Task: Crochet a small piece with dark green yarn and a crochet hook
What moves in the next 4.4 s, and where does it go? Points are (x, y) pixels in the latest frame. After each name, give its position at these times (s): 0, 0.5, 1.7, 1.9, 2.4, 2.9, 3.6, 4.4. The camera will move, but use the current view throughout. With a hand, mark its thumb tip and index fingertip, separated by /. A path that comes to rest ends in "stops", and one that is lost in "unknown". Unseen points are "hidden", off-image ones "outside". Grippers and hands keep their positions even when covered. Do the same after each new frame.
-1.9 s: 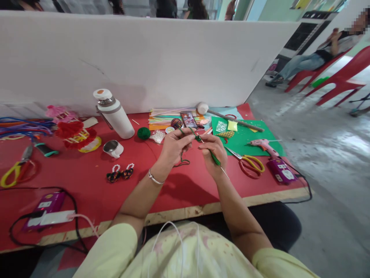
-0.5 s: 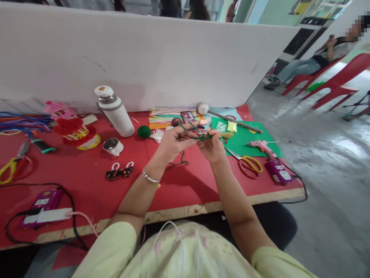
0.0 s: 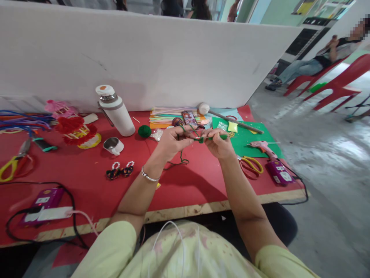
green-handled crochet hook: (219, 137) (222, 139) (210, 153) (206, 155) (212, 153) (224, 149) (216, 150) (211, 150)
dark green yarn crochet piece: (200, 140) (198, 139) (195, 135) (197, 134) (195, 139) (196, 142) (198, 139) (194, 134)
left hand: (195, 140)/(196, 135) (192, 139)/(193, 135) (195, 136)/(193, 126) (196, 134)/(192, 129) (196, 138)/(194, 129) (194, 140)/(194, 134) (200, 140)/(197, 128) (196, 135)/(191, 128)
right hand: (215, 135)/(209, 137) (207, 137)/(205, 139) (194, 146)/(194, 142) (195, 145)/(194, 142) (196, 151)/(197, 143) (209, 149)/(205, 148) (203, 147)/(201, 141) (194, 146)/(194, 139)

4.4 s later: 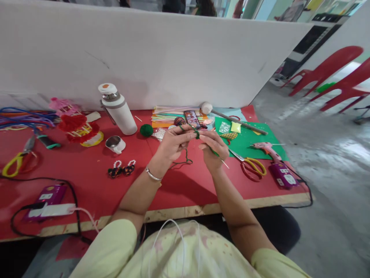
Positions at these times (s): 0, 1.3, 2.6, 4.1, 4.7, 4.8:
green-handled crochet hook: (213, 151) (224, 155) (221, 158) (211, 155) (217, 151) (217, 151)
dark green yarn crochet piece: (197, 134) (194, 142) (198, 140) (198, 136) stops
left hand: (198, 135)/(194, 128) (195, 142)/(196, 136) (199, 138)/(198, 133) (199, 134)/(197, 131) (196, 137)/(196, 130) (196, 137)/(196, 130)
right hand: (196, 147)/(197, 139) (205, 156)/(204, 148) (205, 152)/(203, 149) (198, 144)/(199, 137) (203, 148)/(200, 141) (202, 149)/(201, 142)

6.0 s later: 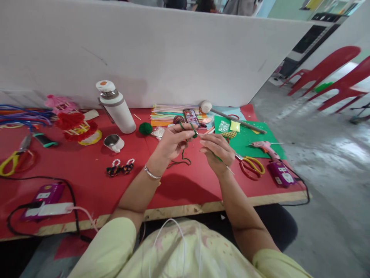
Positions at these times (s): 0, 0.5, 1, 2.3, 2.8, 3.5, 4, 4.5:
green-handled crochet hook: (215, 155) (212, 158) (215, 160) (223, 161) (224, 158) (228, 146) (237, 150) (222, 148)
dark green yarn crochet piece: (194, 134) (196, 138) (193, 137) (195, 143) (193, 144) (195, 140) (188, 133) (191, 134)
left hand: (195, 134)/(195, 128) (195, 137)/(195, 131) (193, 136)/(192, 131) (198, 144)/(197, 136) (195, 145)/(196, 139) (197, 142)/(198, 137) (188, 134)/(189, 129) (193, 135)/(191, 130)
right hand: (199, 151)/(199, 144) (195, 150)/(197, 144) (197, 151)/(196, 146) (203, 156)/(201, 153) (205, 157)/(202, 153) (216, 137)/(211, 139) (221, 142)/(217, 141) (206, 140)/(203, 139)

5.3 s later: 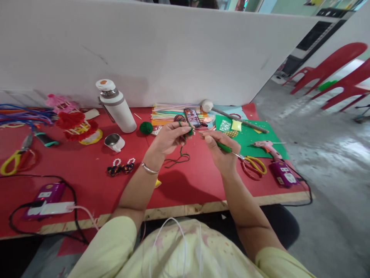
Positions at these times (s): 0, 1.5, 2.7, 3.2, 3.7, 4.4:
green-handled crochet hook: (222, 146) (218, 146) (210, 143) (212, 142) (214, 142) (215, 142)
right hand: (206, 137)/(202, 135) (204, 138)/(200, 136) (197, 137)/(197, 130) (198, 136)/(198, 130) (202, 133)/(200, 130) (202, 134)/(200, 131)

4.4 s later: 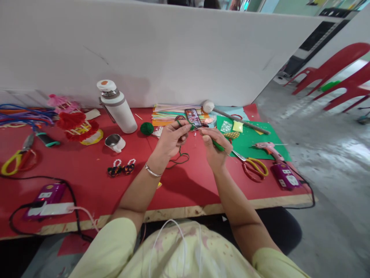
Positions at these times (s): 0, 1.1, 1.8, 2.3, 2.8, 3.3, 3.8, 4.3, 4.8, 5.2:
green-handled crochet hook: (216, 144) (218, 140) (215, 140) (208, 145) (211, 145) (210, 144) (225, 144) (229, 144) (226, 142) (214, 147)
dark green yarn crochet piece: (192, 128) (197, 130) (195, 129) (195, 125) (194, 128) (194, 131) (193, 137) (192, 141) (196, 141) (198, 138)
left hand: (194, 126)/(189, 127) (199, 132)/(195, 127) (195, 132)/(194, 124) (199, 127)/(194, 123) (198, 130)/(192, 124) (195, 134)/(192, 127) (192, 139)/(196, 133) (190, 143)/(195, 139) (197, 142)/(199, 137) (202, 141)/(201, 131)
right hand: (203, 136)/(201, 133) (208, 134)/(202, 130) (203, 134)/(199, 130) (197, 136)/(196, 130) (200, 136)/(198, 130) (196, 140)/(198, 133) (206, 146)/(204, 137) (211, 149)/(206, 143) (214, 140)/(206, 140) (200, 144)/(199, 139)

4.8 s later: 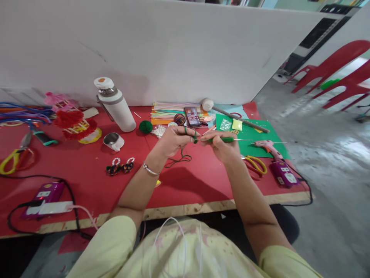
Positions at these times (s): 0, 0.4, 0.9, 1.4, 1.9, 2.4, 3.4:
green-handled crochet hook: (224, 140) (213, 145) (218, 144) (216, 147) (219, 137) (221, 135) (218, 133)
dark green yarn crochet piece: (195, 139) (196, 136) (200, 131) (199, 129) (201, 130) (203, 138) (201, 136)
left hand: (195, 140)/(198, 135) (201, 139)/(200, 129) (198, 133)/(198, 133) (198, 127)/(196, 131) (199, 129)/(198, 130) (195, 138)/(199, 135) (199, 132)/(201, 133)
right hand: (213, 138)/(204, 138) (198, 142)/(197, 137) (204, 135)/(203, 133) (204, 137)/(203, 134) (212, 131)/(206, 130) (215, 135)/(212, 134) (208, 134)/(203, 133)

